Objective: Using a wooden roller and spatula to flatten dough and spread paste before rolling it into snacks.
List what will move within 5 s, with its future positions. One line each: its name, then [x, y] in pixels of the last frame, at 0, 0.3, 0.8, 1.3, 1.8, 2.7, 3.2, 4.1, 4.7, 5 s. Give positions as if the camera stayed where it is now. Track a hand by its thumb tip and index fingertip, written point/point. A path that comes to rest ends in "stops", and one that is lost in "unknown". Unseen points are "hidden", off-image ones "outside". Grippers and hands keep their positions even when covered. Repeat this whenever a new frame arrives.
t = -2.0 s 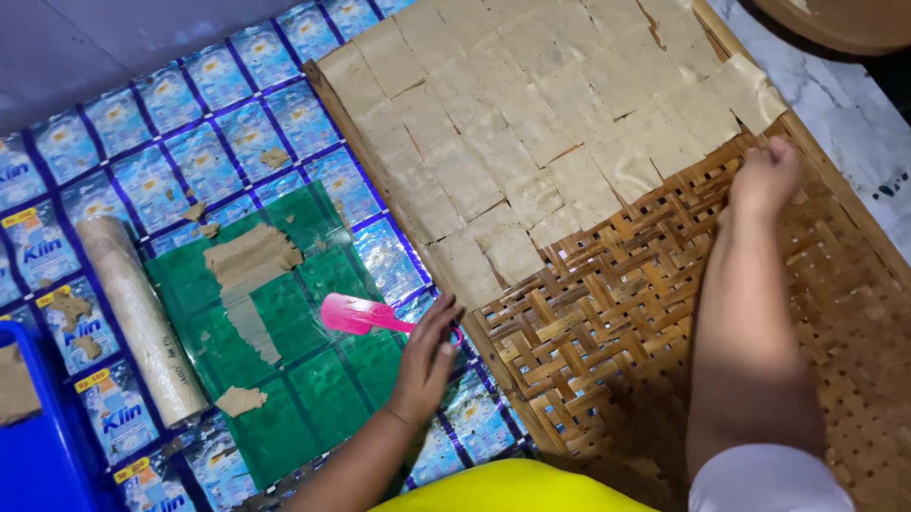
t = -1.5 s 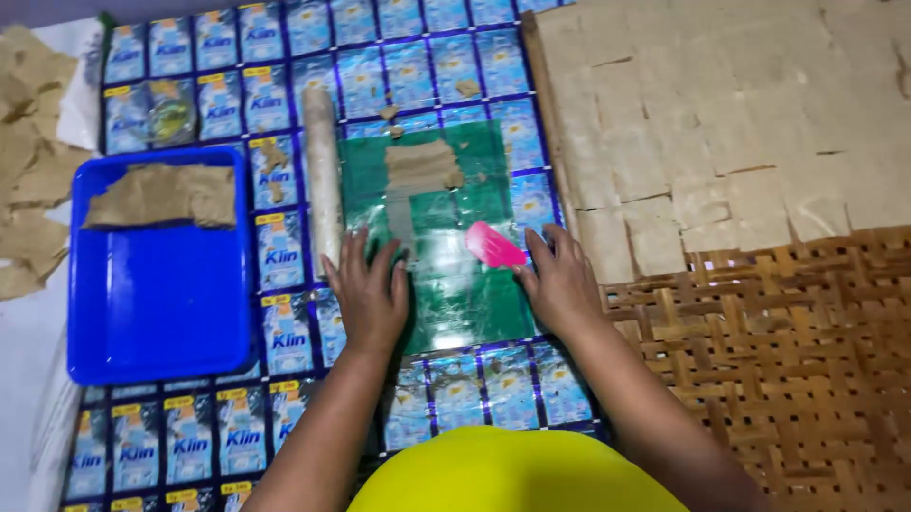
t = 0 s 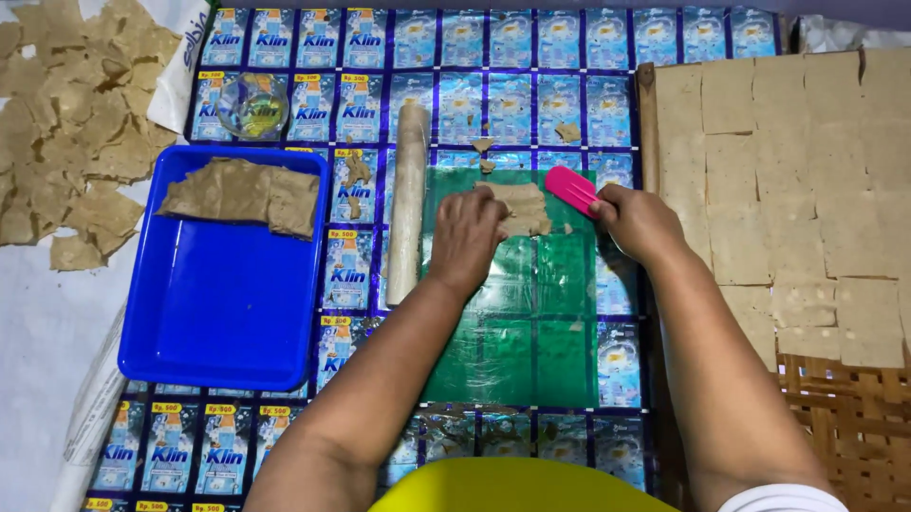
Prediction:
wooden rolling pin: [407, 202] [407, 202] [407, 202] [411, 203] [493, 244] [504, 240] [500, 254] [505, 222] [500, 257] [502, 278]
pink plastic spatula: [588, 201] [554, 192] [545, 247] [512, 353] [537, 358] stops
tan dough sheet: [515, 209] [512, 212] [501, 237] [508, 241] [503, 233] [495, 219] [498, 230] [503, 245] [503, 227] [505, 239]
left hand: [506, 236]/[502, 214] [493, 196]/[492, 171] [492, 250]/[496, 244] [418, 264]/[391, 222] [451, 265]/[472, 226] [463, 210]/[458, 219] [460, 239]/[454, 208] [457, 172]/[450, 138] [464, 245]/[458, 212] [463, 297]/[456, 256]
right hand: [602, 207]/[599, 208] [563, 194]/[557, 199] [562, 271]/[543, 249] [509, 364]/[509, 345] [527, 211]/[552, 220] [545, 198]/[563, 223] [543, 225]/[546, 186] [542, 161]/[557, 130] [532, 236]/[555, 195] [529, 297]/[563, 249]

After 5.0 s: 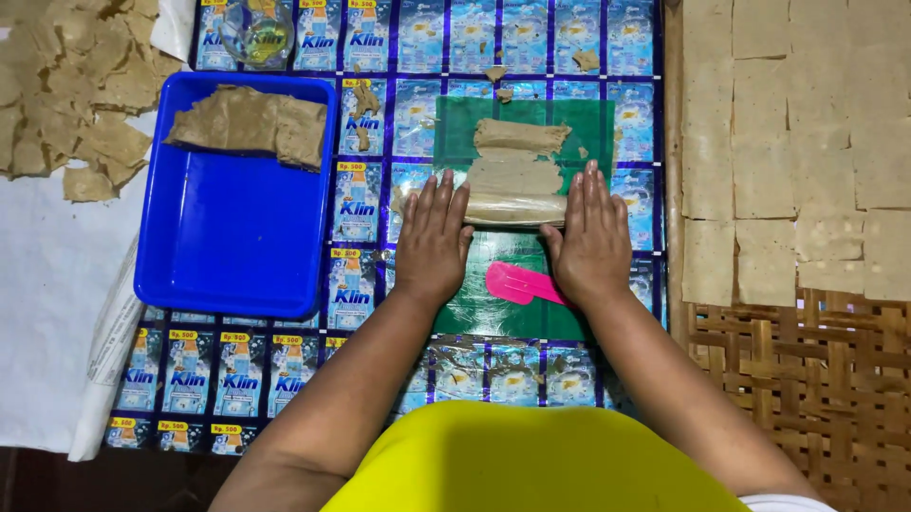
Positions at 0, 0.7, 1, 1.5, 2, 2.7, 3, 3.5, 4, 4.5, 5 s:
wooden rolling pin: [512, 209] [516, 154] [509, 175] [521, 181] [517, 215] [517, 210] [509, 240] [510, 240] [512, 226] [510, 224] [520, 154]
tan dough sheet: [517, 168] [514, 181] [512, 151] [521, 154] [517, 173] [516, 176] [513, 183] [514, 185] [515, 181] [516, 179] [515, 190]
left hand: [472, 227]/[466, 184] [470, 111]/[465, 73] [469, 151]/[468, 118] [469, 124]/[454, 68] [468, 187]/[460, 146] [470, 175]/[461, 142] [464, 230]/[455, 191] [466, 234]/[451, 191] [474, 206]/[456, 171] [476, 218]/[461, 179] [475, 74]/[449, 40]
right hand: [541, 228]/[576, 176] [548, 100]/[571, 63] [540, 151]/[561, 110] [567, 113]/[589, 84] [562, 182]/[577, 148] [562, 174]/[586, 143] [555, 231]/[582, 191] [555, 234]/[585, 192] [552, 203]/[586, 164] [552, 206]/[580, 172] [576, 61]/[584, 43]

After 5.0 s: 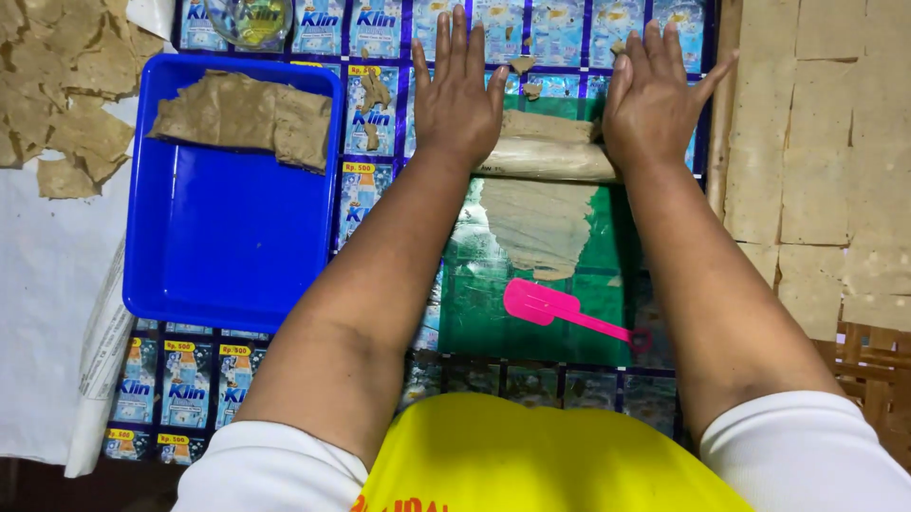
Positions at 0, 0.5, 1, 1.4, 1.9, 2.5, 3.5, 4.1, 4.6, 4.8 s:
wooden rolling pin: [548, 161] [542, 194] [529, 252] [525, 258] [542, 185] [545, 170] [533, 230] [530, 270] [413, 175] [416, 184]
pink plastic spatula: [571, 311] [571, 311] [571, 311] [571, 311] [571, 311] [571, 311] [571, 311] [571, 311] [552, 312] [606, 265]
left hand: [503, 68]/[473, 25] [495, 150]/[475, 100] [484, 268]/[474, 220] [489, 288]/[471, 237] [503, 133]/[485, 89] [483, 123]/[474, 64] [488, 198]/[484, 156] [478, 288]/[471, 247] [423, 242]/[385, 210] [423, 252]/[392, 218]
right hand: [622, 60]/[631, 36] [588, 143]/[613, 96] [565, 263]/[611, 213] [561, 283]/[611, 234] [588, 130]/[610, 92] [585, 104]/[613, 56] [575, 194]/[597, 159] [598, 300]/[625, 261] [563, 328]/[553, 311] [621, 275]/[613, 274]

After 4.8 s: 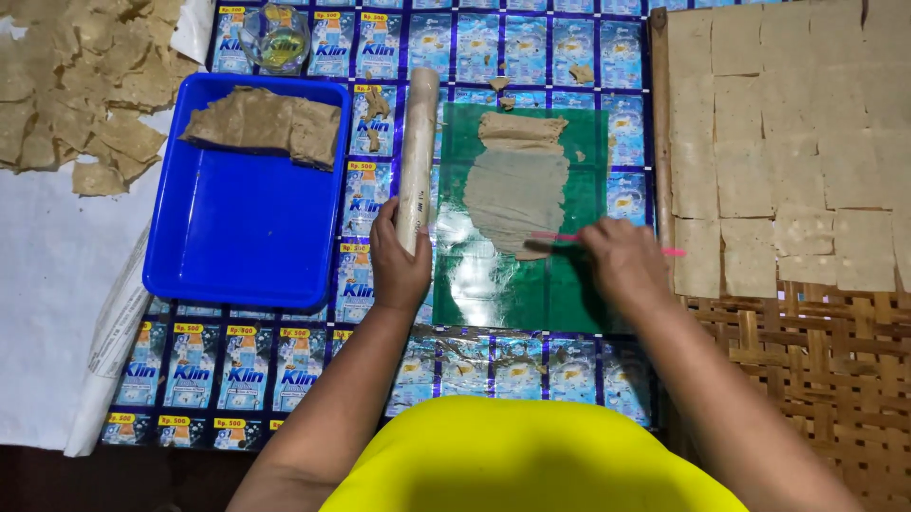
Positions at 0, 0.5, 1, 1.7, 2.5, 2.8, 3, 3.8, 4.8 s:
pink plastic spatula: [581, 242] [610, 163] [571, 159] [533, 160] [597, 240] [575, 238] [557, 237] [569, 280] [514, 305]
left hand: [422, 229]/[395, 198] [422, 227]/[401, 201] [422, 227]/[401, 200] [422, 228]/[402, 202] [424, 228]/[404, 201] [423, 228]/[403, 201] [423, 229]/[403, 201] [423, 230]/[404, 202] [495, 289]/[488, 248]
right hand: [594, 246]/[587, 247] [616, 163]/[617, 168] [575, 163]/[578, 165] [532, 169]/[535, 164] [602, 248]/[603, 246] [580, 244]/[581, 246] [561, 242]/[562, 245] [563, 290]/[574, 303] [511, 324]/[524, 325]

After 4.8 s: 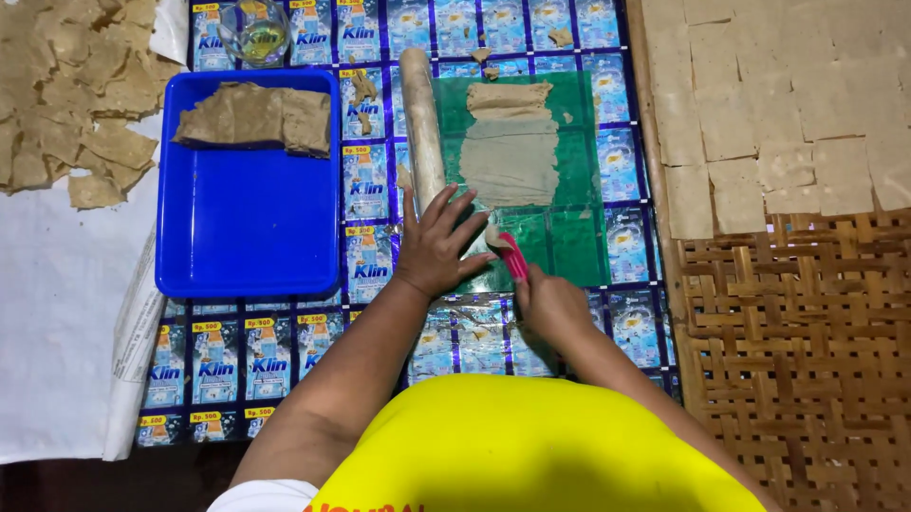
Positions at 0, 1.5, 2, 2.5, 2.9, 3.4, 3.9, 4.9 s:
pink plastic spatula: [518, 267] [550, 205] [547, 174] [546, 179] [511, 216] [507, 204] [503, 159] [573, 150]
left hand: [500, 252]/[489, 213] [481, 226]/[463, 234] [473, 224]/[468, 222] [468, 223]/[473, 219] stops
right hand: [518, 284]/[530, 286] [547, 217]/[557, 223] [544, 184]/[553, 191] [543, 190]/[553, 197] [507, 224]/[518, 238] [502, 214]/[512, 227] [501, 167]/[511, 180] [583, 163]/[573, 144]

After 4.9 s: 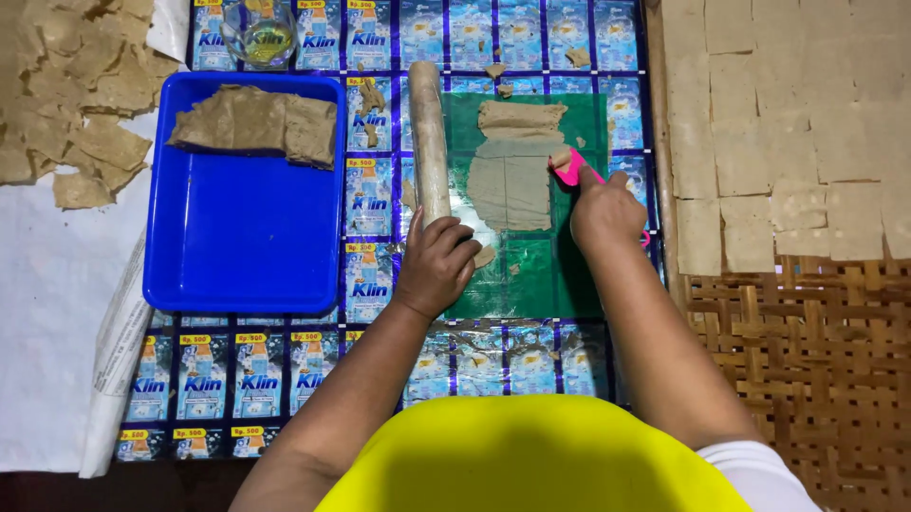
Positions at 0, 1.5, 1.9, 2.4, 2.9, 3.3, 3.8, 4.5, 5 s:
pink plastic spatula: [584, 178] [561, 183] [562, 207] [596, 211] stops
thin rectangular dough piece: [528, 193] [528, 192] [507, 201] [512, 242] [533, 290] [571, 290] [688, 321] [711, 312] [720, 314]
left hand: [472, 249]/[478, 248] [487, 195]/[498, 193] [461, 196]/[498, 192] [450, 249]/[489, 238] [516, 230]/[530, 268] [557, 224]/[553, 257] [582, 280]/[595, 273] [591, 299]/[601, 294] [591, 300]/[601, 294]
right hand: [593, 193]/[584, 171] [568, 187]/[572, 198] [573, 221]/[566, 195] [590, 235]/[604, 204] [590, 237]/[551, 242] [650, 267]/[592, 267] [747, 310]/[706, 297] [772, 334]/[745, 314] [787, 329]/[746, 306]

